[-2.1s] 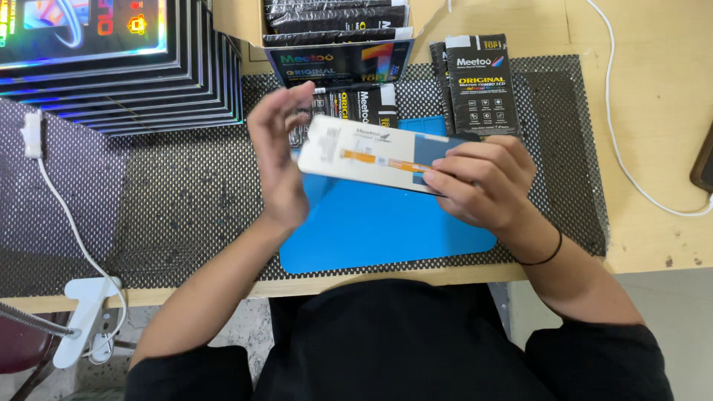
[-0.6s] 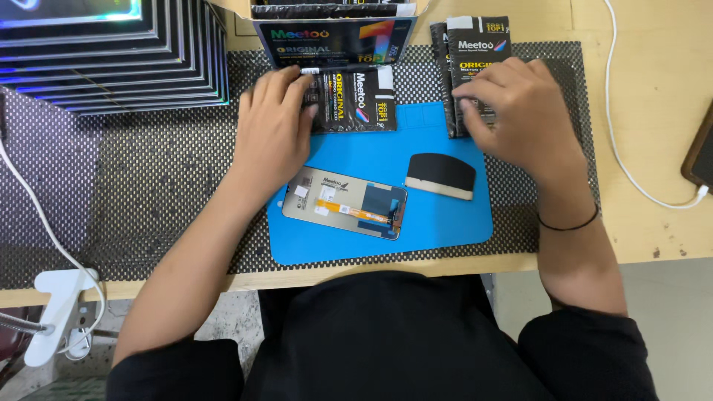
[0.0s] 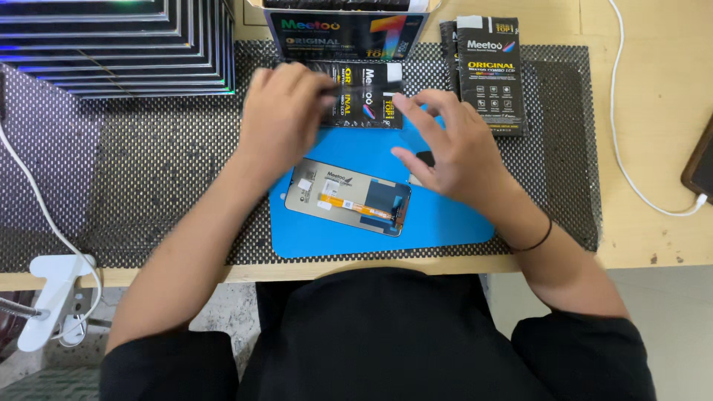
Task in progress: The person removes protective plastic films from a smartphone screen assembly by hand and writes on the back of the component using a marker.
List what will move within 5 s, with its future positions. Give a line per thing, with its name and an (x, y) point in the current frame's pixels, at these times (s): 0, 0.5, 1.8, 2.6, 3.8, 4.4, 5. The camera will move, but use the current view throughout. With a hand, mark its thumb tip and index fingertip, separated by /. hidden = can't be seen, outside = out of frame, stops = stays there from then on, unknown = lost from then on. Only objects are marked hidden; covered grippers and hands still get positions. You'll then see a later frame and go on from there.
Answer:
black marker pen: (354, 88) (428, 166) (361, 158) (353, 157) (368, 130) (397, 158) (418, 157)
left hand: (330, 95)/(330, 85) (330, 157)/(322, 147) (312, 195)/(301, 198) (313, 194)/(300, 197) (326, 365)/(369, 376) (321, 177)/(315, 155) (319, 221)/(316, 163)
right hand: (392, 148)/(400, 99) (396, 153)/(408, 152) (327, 173)/(351, 183) (327, 170)/(351, 180) (372, 162)/(383, 150) (377, 173)/(388, 157) (373, 195)/(384, 171)

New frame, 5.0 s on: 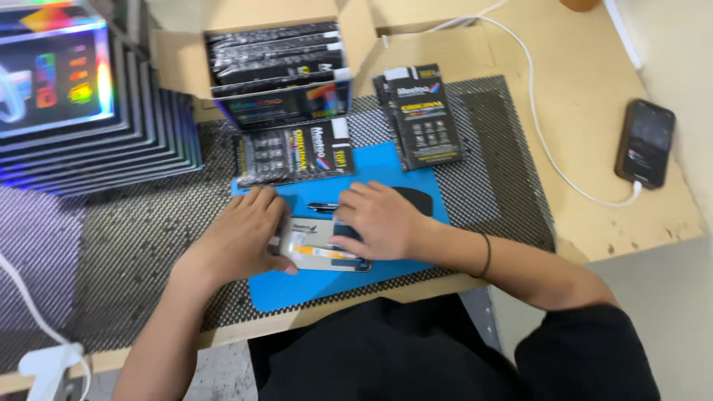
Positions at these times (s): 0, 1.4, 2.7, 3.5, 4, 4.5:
phone screen assembly with orange flex cable: (317, 244) (414, 122) hidden hidden hidden hidden
black Meetoo pouch: (295, 154) (295, 161) (331, 173) (290, 8) (293, 24) (285, 46)
left hand: (289, 275)/(279, 222) (313, 193)/(279, 121) (333, 186)/(301, 126) (256, 19)/outside (254, 33)/(281, 10) (290, 64)/(289, 61)
right hand: (334, 242)/(342, 219) (434, 122)/(483, 71) (377, 181)/(379, 162) (383, 172)/(369, 165) (369, 182)/(353, 187) (366, 188)/(351, 197)

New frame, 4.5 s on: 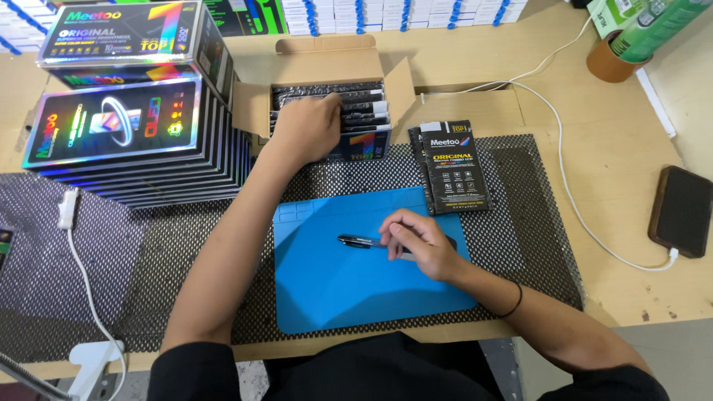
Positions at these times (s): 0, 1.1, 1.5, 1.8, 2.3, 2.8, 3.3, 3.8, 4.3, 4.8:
black marker pen: (371, 243) (371, 243) (371, 243) (379, 245) (336, 187) (332, 188) (332, 188) hidden hidden hidden
black Meetoo pouch: (453, 166) (452, 172) (466, 166) (476, 169) (433, 196) (362, 217) (356, 224) (331, 188) (305, 199) (305, 199)
phone screen assembly with black glass: hidden hidden hidden hidden hidden hidden hidden (448, 148) (409, 215) (405, 216)
clear printed protective film: hidden hidden hidden hidden hidden hidden hidden (448, 148) (409, 215) (405, 216)
left hand: (338, 114)/(336, 110) (357, 152)/(323, 96) (361, 206)/(346, 180) (378, 246)/(379, 226) (340, 199)/(335, 168) (391, 258)/(357, 181) (366, 237)/(378, 208) (351, 224)/(333, 175) (395, 263)/(402, 230) (396, 270)/(398, 230)
right hand: (394, 226)/(379, 233) (449, 164)/(475, 147) (477, 152)/(493, 119) (503, 156)/(508, 131) (465, 171)/(462, 159) (410, 221)/(410, 196) (401, 234)/(388, 224) (488, 141)/(477, 137) (431, 180)/(428, 200) (441, 177)/(438, 160)

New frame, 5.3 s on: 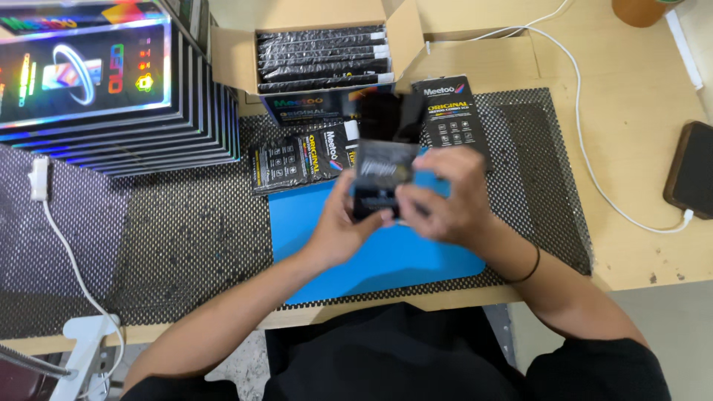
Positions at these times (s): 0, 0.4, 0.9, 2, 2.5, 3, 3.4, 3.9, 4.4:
phone screen assembly with black glass: (387, 156) (307, 107) (347, 119) (355, 124) (349, 124) (330, 114) (325, 109) (320, 104) (326, 106)
clear printed protective film: (384, 170) (392, 181) (408, 183) (402, 184) (386, 188) (368, 179) (344, 221) (291, 215) (288, 199)
left hand: (391, 215)/(380, 175) (351, 172)/(314, 131) (361, 202)/(324, 132) (366, 200)/(341, 139) (361, 194)/(336, 135) (359, 190)/(324, 126) (352, 183)/(317, 128) (344, 179)/(308, 127) (309, 142)/(310, 169)
right hand: (398, 188)/(406, 193) (460, 188)/(460, 187) (477, 148)/(475, 153) (462, 150)/(461, 156) (426, 165)/(431, 168) (406, 208)/(412, 210) (365, 271)/(366, 278) (250, 302)/(241, 273) (301, 269)/(279, 238)

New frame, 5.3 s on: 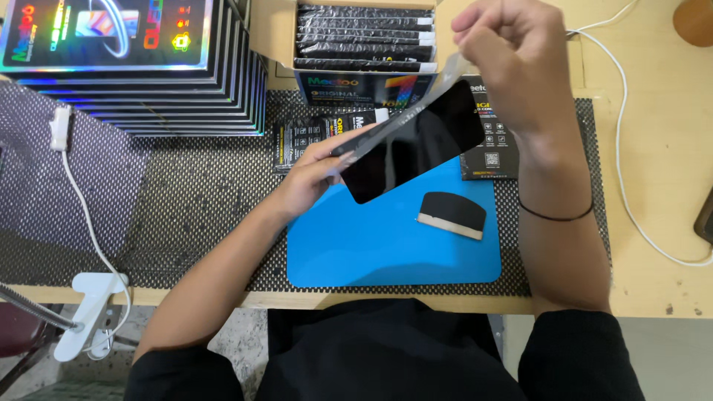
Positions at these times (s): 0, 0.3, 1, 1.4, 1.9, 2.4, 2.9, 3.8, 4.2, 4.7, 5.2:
phone screen assembly with black glass: (412, 141) (417, 126) (382, 86) (374, 77) (382, 78) (384, 82) (412, 108) (430, 131) (433, 143) (445, 150) (443, 141)
clear printed protective film: (403, 115) (408, 109) (398, 83) (395, 88) (410, 96) (404, 83) (412, 108) (430, 131) (435, 144) (446, 150) (433, 179)
left hand: (351, 158)/(376, 126) (356, 154)/(385, 132) (370, 161)/(364, 119) (364, 153)/(358, 113) (368, 160)/(364, 118) (370, 157)/(363, 119) (386, 176)/(384, 129) (392, 180)/(395, 147) (392, 189)/(398, 160) (411, 204)/(415, 163) (405, 200)/(402, 161)
right hand: (468, 40)/(457, 47) (483, 58)/(487, 68) (480, 31)/(482, 33) (471, 26)/(479, 35) (488, 36)/(492, 45) (484, 29)/(488, 34) (537, 48)/(538, 51) (452, 168)/(434, 149) (510, 130)/(501, 105) (520, 130)/(525, 117) (446, 225)/(450, 227)

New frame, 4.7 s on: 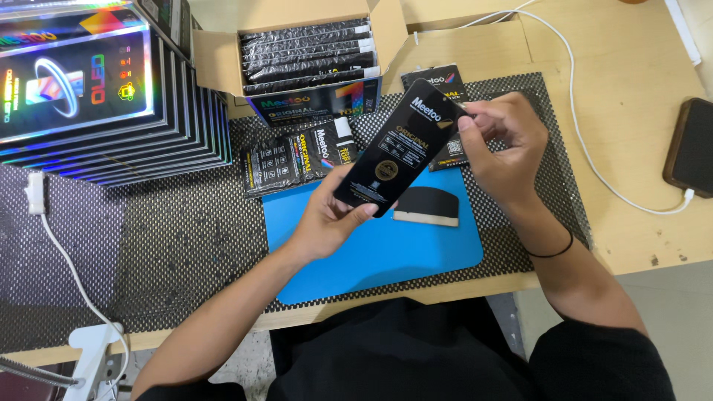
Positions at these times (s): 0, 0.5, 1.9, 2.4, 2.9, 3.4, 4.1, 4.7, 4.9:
phone screen assembly with black glass: (399, 148) (397, 140) (355, 118) (348, 115) (326, 102) (298, 91) (344, 109) (371, 126) (385, 140)
clear printed protective film: (399, 148) (392, 178) (391, 197) (381, 198) (352, 210) (327, 232) (382, 166) (411, 174) (418, 162)
left hand: (377, 206)/(373, 166) (373, 202)/(362, 166) (356, 194)/(330, 160) (353, 189)/(327, 152) (333, 181)/(313, 149) (329, 181)/(307, 147) (349, 179)/(319, 133) (365, 193)/(353, 150) (375, 203)/(368, 162)
right hand: (463, 116)/(466, 104) (412, 219)/(417, 221) (467, 186)/(473, 184) (447, 199)/(454, 199) (393, 265)/(392, 253) (346, 285)/(345, 287) (440, 183)/(449, 180) (484, 151)/(483, 157) (484, 132)/(490, 137)

